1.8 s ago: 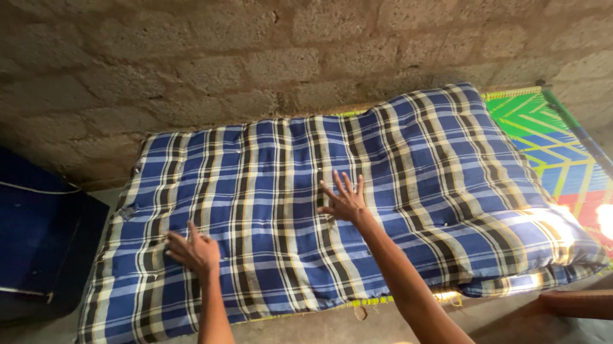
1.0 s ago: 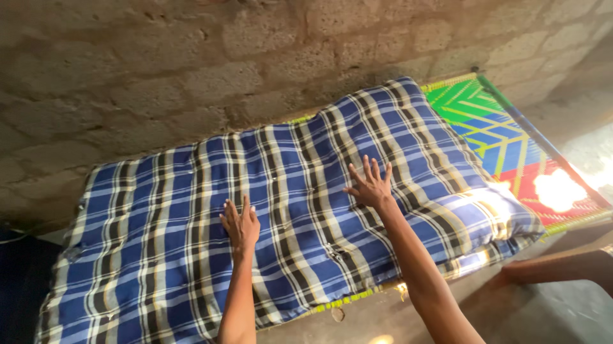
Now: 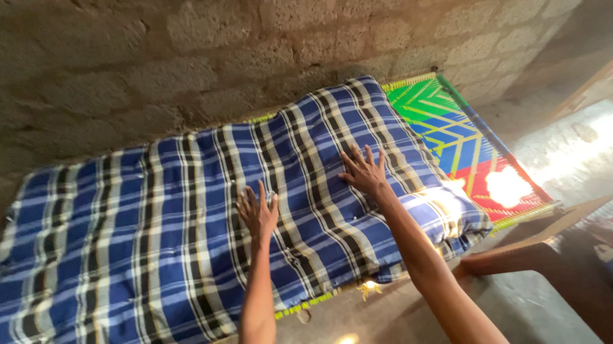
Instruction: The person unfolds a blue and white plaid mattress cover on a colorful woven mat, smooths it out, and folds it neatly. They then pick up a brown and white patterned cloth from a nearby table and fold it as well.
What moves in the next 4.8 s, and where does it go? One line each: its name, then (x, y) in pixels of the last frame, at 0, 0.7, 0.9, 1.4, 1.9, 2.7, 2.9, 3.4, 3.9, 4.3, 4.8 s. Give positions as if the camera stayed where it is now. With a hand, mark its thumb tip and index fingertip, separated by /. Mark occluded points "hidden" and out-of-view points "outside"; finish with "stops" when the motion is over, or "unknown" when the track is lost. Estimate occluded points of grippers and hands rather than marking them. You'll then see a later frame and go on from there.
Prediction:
blue and white plaid mattress: (244, 215) (244, 215) (244, 215) (244, 215) (245, 214) (241, 225) (243, 220) (240, 223) (239, 219) (240, 225) (229, 226)
left hand: (277, 199)/(261, 185) (278, 197)/(266, 186) (279, 198)/(265, 187) (277, 197)/(264, 187) (281, 196)/(263, 190) (318, 210)/(305, 190) (316, 211)/(304, 190) (312, 211)/(301, 187) (308, 206)/(299, 185) (282, 151)/(267, 150) (306, 134)/(320, 110)
right hand: (338, 178)/(341, 155) (338, 175)/(344, 154) (337, 174)/(343, 153) (334, 176)/(341, 156) (394, 153)/(412, 133) (412, 154)/(427, 168) (410, 154)/(419, 160) (373, 147)/(391, 148) (342, 142)/(354, 137) (303, 147)/(317, 148) (293, 160)/(289, 158)

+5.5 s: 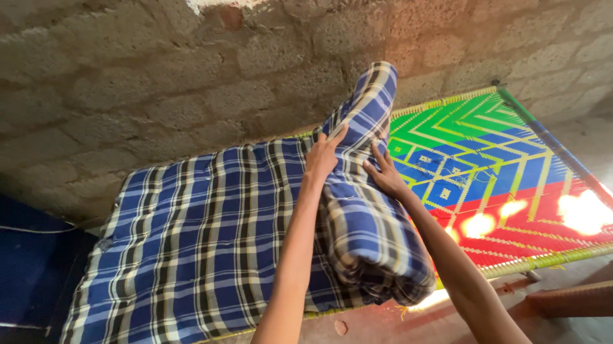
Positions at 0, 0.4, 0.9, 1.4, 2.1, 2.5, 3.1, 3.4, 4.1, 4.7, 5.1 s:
blue and white plaid mattress: (278, 225) (268, 226) (250, 238) (245, 244) (242, 244) (240, 242) (237, 238) stops
left hand: (328, 151)/(347, 126) (294, 165)/(304, 138) (265, 190)/(269, 163) (255, 213)/(259, 193) (271, 212)/(257, 208) (270, 213)/(256, 208) (264, 215)/(254, 210) (264, 215)/(252, 209) (268, 212)/(256, 207) (268, 210)/(256, 201) (275, 206)/(251, 198)
right hand: (365, 164)/(375, 144) (336, 175)/(342, 150) (306, 199)/(309, 173) (291, 213)/(294, 193) (312, 191)/(325, 172) (320, 195)/(360, 180) (322, 194)/(354, 186) (321, 193)/(354, 184) (328, 192)/(358, 185) (332, 191)/(352, 182) (343, 186)/(360, 177)

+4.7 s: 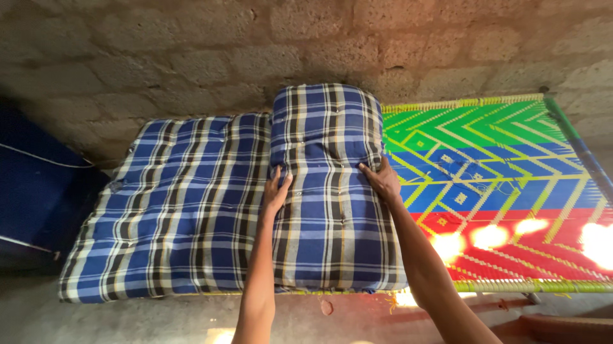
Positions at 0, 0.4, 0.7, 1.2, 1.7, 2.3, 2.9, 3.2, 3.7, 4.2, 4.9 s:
blue and white plaid mattress: (254, 199) (255, 201) (259, 198) (269, 197) (273, 195) (274, 195) (277, 193) (273, 193) (283, 196) (287, 196) (291, 193)
left hand: (291, 177)/(278, 166) (299, 174)/(274, 162) (309, 170)/(287, 154) (319, 157)/(308, 147) (342, 151)/(331, 146) (349, 160)/(332, 144) (413, 219)/(394, 174) (405, 228)/(402, 193) (445, 242)/(435, 203) (438, 272)/(435, 218) (468, 220)/(453, 192)
right hand: (360, 166)/(381, 160) (372, 163)/(391, 156) (387, 163)/(405, 154) (414, 160)/(432, 150) (434, 166)/(457, 155) (438, 182)/(459, 182) (428, 200)/(458, 201) (438, 189)/(461, 192) (473, 184)/(499, 180) (467, 234)/(488, 222) (505, 194)/(519, 173)

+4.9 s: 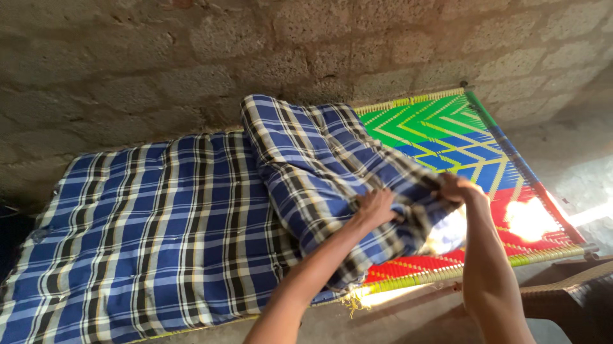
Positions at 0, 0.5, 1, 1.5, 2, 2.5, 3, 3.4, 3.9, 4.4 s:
blue and white plaid mattress: (235, 220) (244, 223) (245, 224) (246, 225) (247, 224) (254, 226) (254, 224) (257, 221) (258, 216) (252, 209)
left hand: (401, 221)/(386, 197) (411, 241)/(396, 214) (361, 229)/(350, 217) (354, 226)/(353, 219) (374, 211)/(368, 208) (397, 206)/(390, 203) (386, 221)/(376, 192) (390, 223)/(377, 191) (384, 220)/(372, 188) (360, 171)/(353, 170)
right hand: (429, 193)/(438, 173) (407, 213)/(427, 193) (392, 219)/(404, 202) (354, 228)/(359, 215) (373, 214)/(375, 206) (395, 203)/(394, 195) (421, 197)/(436, 171) (409, 191)/(429, 159) (374, 175)/(391, 144) (351, 157)/(353, 128)

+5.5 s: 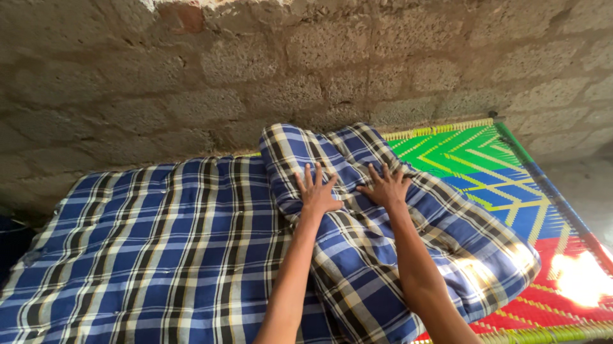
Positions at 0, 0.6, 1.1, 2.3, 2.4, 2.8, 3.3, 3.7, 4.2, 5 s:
blue and white plaid mattress: (270, 244) (288, 241) (292, 247) (304, 245) (306, 246) (315, 245) (324, 241) (328, 238) (328, 242) (332, 247)
left hand: (340, 207)/(336, 177) (375, 223)/(377, 193) (377, 211)/(372, 184) (392, 223)/(392, 192) (394, 224)/(394, 192) (405, 221)/(404, 191) (417, 216)/(417, 187) (421, 214)/(420, 184) (418, 215)/(415, 184) (433, 256)/(431, 210)
right hand: (357, 191)/(370, 166) (385, 190)/(401, 167) (387, 188)/(404, 166) (419, 190)/(433, 172) (421, 190)/(435, 172) (432, 190)/(446, 172) (445, 186)/(460, 169) (447, 182)/(463, 166) (446, 188)/(463, 170) (456, 224)/(483, 208)

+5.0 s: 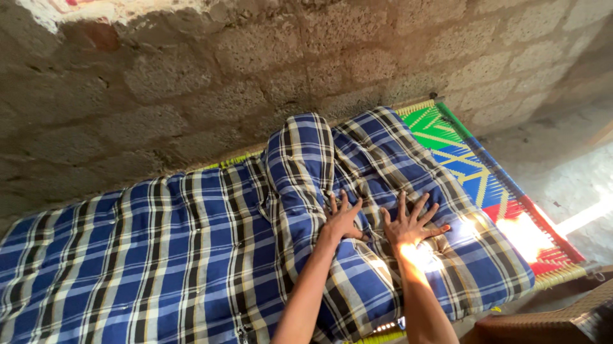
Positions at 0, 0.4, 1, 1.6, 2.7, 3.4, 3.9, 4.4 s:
blue and white plaid mattress: (270, 250) (274, 248) (283, 247) (283, 243) (293, 242) (305, 242) (309, 244) (311, 246)
left hand: (367, 241)/(362, 197) (378, 237)/(371, 195) (385, 228)/(379, 193) (322, 197)/(319, 178) (340, 198)/(332, 175) (352, 193)/(344, 169) (354, 193)/(345, 168) (352, 200)/(340, 177)
right hand: (382, 207)/(403, 189) (393, 203)/(411, 186) (403, 197)/(421, 183) (351, 189)/(359, 169) (369, 177)/(383, 162) (380, 172)/(395, 157) stops

